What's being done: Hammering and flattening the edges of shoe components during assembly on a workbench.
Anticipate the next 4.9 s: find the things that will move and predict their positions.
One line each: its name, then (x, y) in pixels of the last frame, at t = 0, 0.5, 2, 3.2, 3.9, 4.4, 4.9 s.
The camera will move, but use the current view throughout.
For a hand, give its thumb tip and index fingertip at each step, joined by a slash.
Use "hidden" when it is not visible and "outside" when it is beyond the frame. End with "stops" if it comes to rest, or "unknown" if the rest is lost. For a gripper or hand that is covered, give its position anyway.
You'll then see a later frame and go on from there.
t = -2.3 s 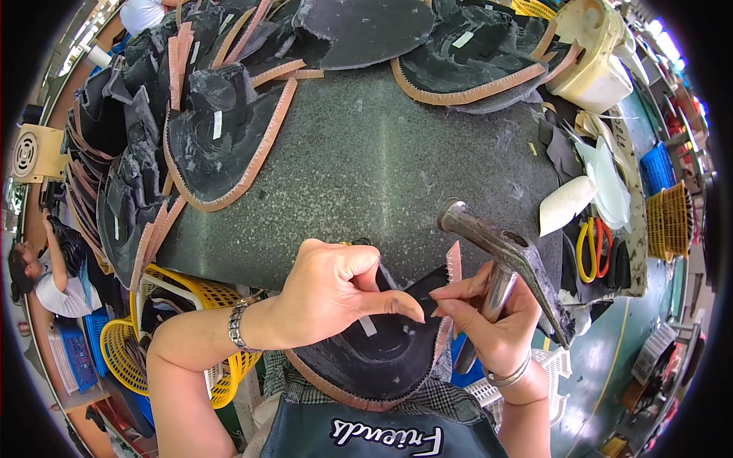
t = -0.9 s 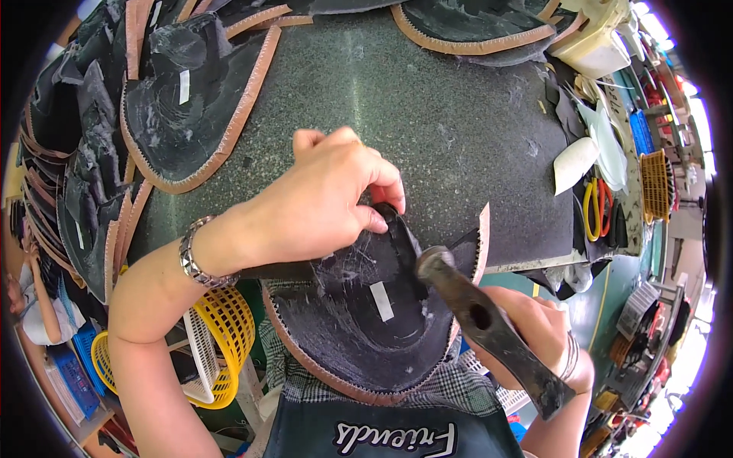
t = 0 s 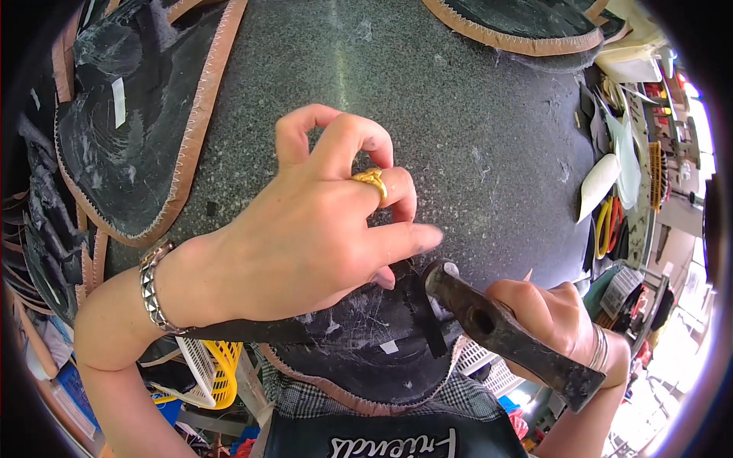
metal cobbler's hammer: (490, 324) (508, 322) (495, 313) (468, 349) (464, 347) stops
black shoe upper with tan trim: (372, 338) (376, 342) (383, 346) (380, 349) (379, 357) stops
left hand: (376, 274)/(386, 253) (389, 267)/(387, 247) (364, 288)/(380, 273) (386, 263)/(392, 257) (406, 270)/(389, 265) (417, 270)/(392, 267) (382, 278)/(396, 273)
right hand: (490, 323)/(487, 294) (486, 294)/(481, 263) (496, 322)/(491, 300) (466, 343)/(481, 331) unknown

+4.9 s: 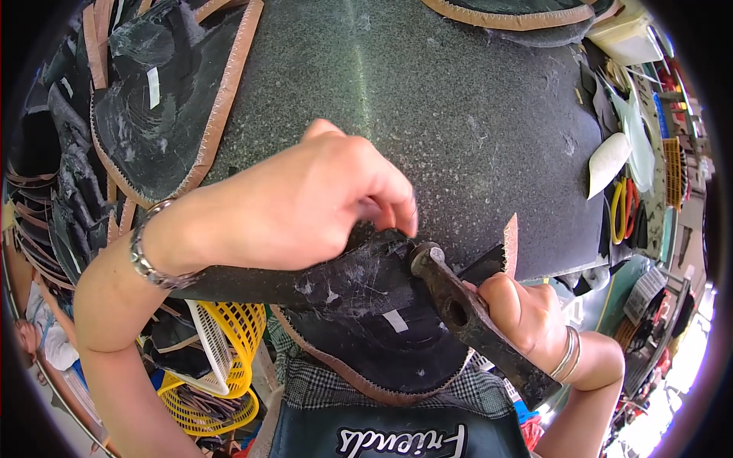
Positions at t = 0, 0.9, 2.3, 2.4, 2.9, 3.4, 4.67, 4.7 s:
metal cobbler's hammer: (467, 318) (472, 296) (476, 277) (476, 277) (461, 284) (478, 272) (480, 257) (489, 259)
black shoe upper with tan trim: (384, 318) (378, 315) (382, 318) (382, 318) (385, 317) (381, 323) (364, 321) (363, 321)
left hand: (384, 238)/(399, 234) (368, 239)/(372, 234) (368, 254)/(376, 232) (370, 252)/(380, 238) (359, 261)/(376, 244) (359, 270)/(371, 252) (348, 262)/(365, 249) (346, 263)/(365, 253)
right hand: (469, 312)/(475, 294) (500, 296)/(489, 269) (483, 287)/(482, 259) (481, 287)/(482, 260) (447, 290)/(476, 267) (454, 291)/(453, 256) (484, 283)/(480, 265) (482, 279)/(478, 259)

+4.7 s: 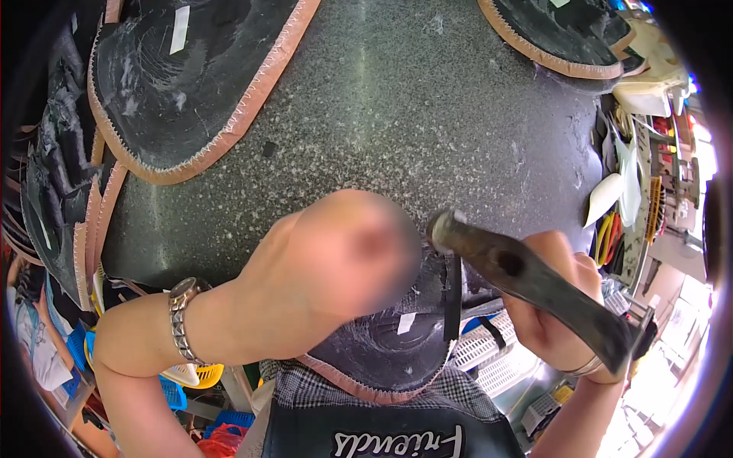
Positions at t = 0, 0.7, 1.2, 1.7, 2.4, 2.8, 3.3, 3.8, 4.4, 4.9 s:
metal cobbler's hammer: (518, 273) (492, 299) (489, 307) (470, 301) (458, 290) (464, 286) (444, 298) (469, 286) (459, 280) (430, 306)
black shoe upper with tan trim: (392, 324) (395, 329) (387, 326) (389, 325) (390, 324) (392, 325) (394, 330) (401, 325) (406, 321) (407, 332)
left hand: (375, 262)/(400, 255) (350, 276)/(373, 257) (337, 269)/(363, 247) (331, 278)/(353, 254) (341, 271)/(346, 231) (341, 276)/(349, 250) (334, 278)/(342, 266) (347, 281)/(348, 254) (345, 280)/(353, 270) (344, 301)/(350, 281)
right hand: (507, 289)/(511, 271) (468, 283)/(513, 284) (462, 311)/(502, 311) (458, 313)/(476, 291) (467, 299)/(464, 274) (480, 298)/(469, 278) (435, 284)/(472, 276) (471, 294)/(457, 278) (436, 276)/(453, 253) (430, 297)/(445, 273)

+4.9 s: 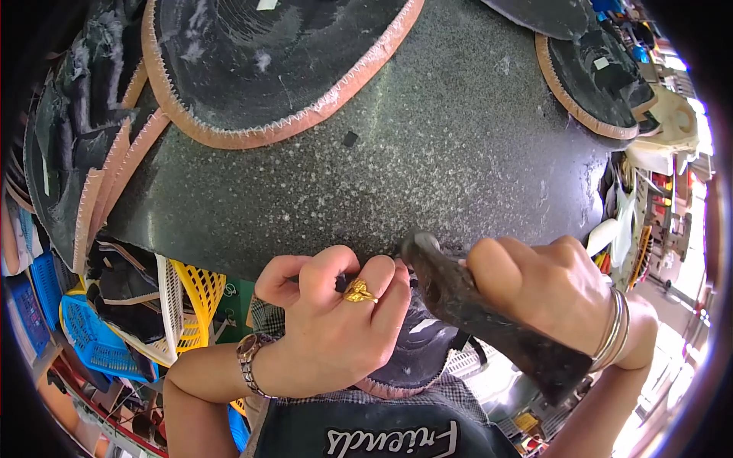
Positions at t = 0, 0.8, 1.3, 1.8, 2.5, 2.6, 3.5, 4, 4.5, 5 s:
metal cobbler's hammer: (470, 307) (624, 271) (598, 258) (654, 287) (490, 339) (490, 341) (541, 308) (517, 291) stops
black shoe upper with tan trim: (418, 334) (232, 183) (167, 124) stops
black shoe upper with tan trim: (269, 34) (269, 34) outside (668, 172) (399, 347) (405, 348) (421, 345) stops
left hand: (376, 297)/(390, 278) (147, 112)/outside outside unknown
right hand: (468, 300)/(488, 279) (596, 275)/(604, 267) (570, 261)/(576, 258) (646, 289)/(643, 286) (488, 347)/(499, 331) (487, 348)/(499, 332) (528, 304)/(547, 277) (513, 294)/(530, 285) (513, 296)/(529, 282) (506, 294)/(527, 289)

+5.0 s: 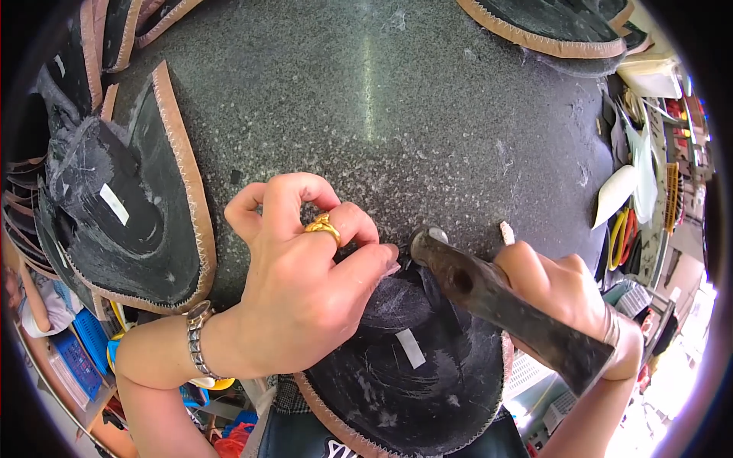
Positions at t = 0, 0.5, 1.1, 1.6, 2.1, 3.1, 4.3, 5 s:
metal cobbler's hammer: (487, 295) (495, 299) (499, 299) (484, 298) (484, 291) (543, 277) (482, 273) (453, 291)
black shoe upper with tan trim: (403, 353) (399, 352) (404, 353) (401, 353) (404, 355) (390, 357) (390, 349) (382, 352)
left hand: (372, 266)/(385, 254) (394, 260)/(397, 244) (359, 279)/(371, 274) (366, 278)/(380, 255) (358, 287)/(367, 259) (353, 271)/(381, 249) (333, 280)/(353, 261) (329, 283)/(338, 258)
right hand: (481, 297)/(505, 289) (500, 320)/(499, 294) (497, 314)/(499, 287) (482, 304)/(496, 292) (492, 305)/(481, 275) (513, 296)/(523, 266) (475, 290)/(476, 269) (480, 304)/(466, 274)

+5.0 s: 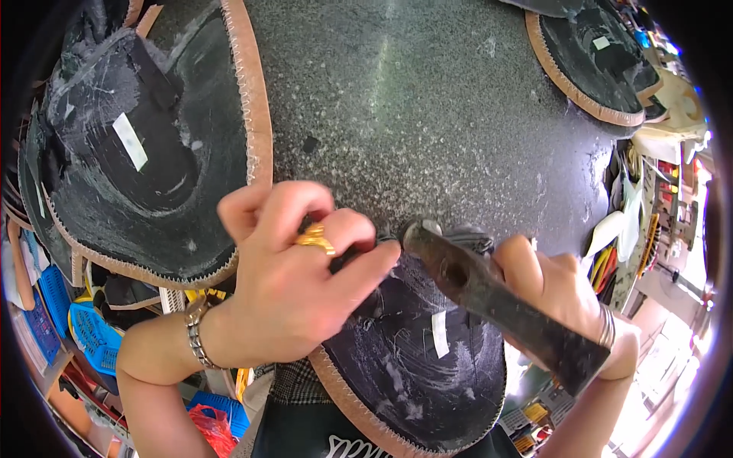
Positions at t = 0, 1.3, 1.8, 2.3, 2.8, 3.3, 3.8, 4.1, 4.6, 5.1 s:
metal cobbler's hammer: (481, 289) (485, 280) (469, 290) (632, 325) (484, 311) (479, 307) (499, 298) (464, 311) (490, 318) (609, 328)
black shoe upper with tan trim: (421, 341) (423, 337) (433, 340) (436, 332) (386, 295) (404, 298) (422, 296) (408, 303) (413, 292) (309, 270)
left hand: (366, 271)/(390, 247) (366, 274)/(373, 247) (362, 278)/(374, 254) (435, 300)/(442, 276) (397, 238)/(398, 223) (390, 269)/(396, 251) (368, 288)/(384, 280) (368, 306)/(385, 292) (385, 298)/(391, 290) (207, 220)/(175, 194)
right hand: (500, 301)/(497, 274) (488, 307)/(485, 276) (480, 287)/(498, 271) (605, 325)/(635, 301) (472, 319)/(486, 282) (462, 305)/(491, 286) (478, 275)/(514, 267) (465, 296)/(483, 281) (492, 332)/(504, 315) (576, 324)/(592, 312)

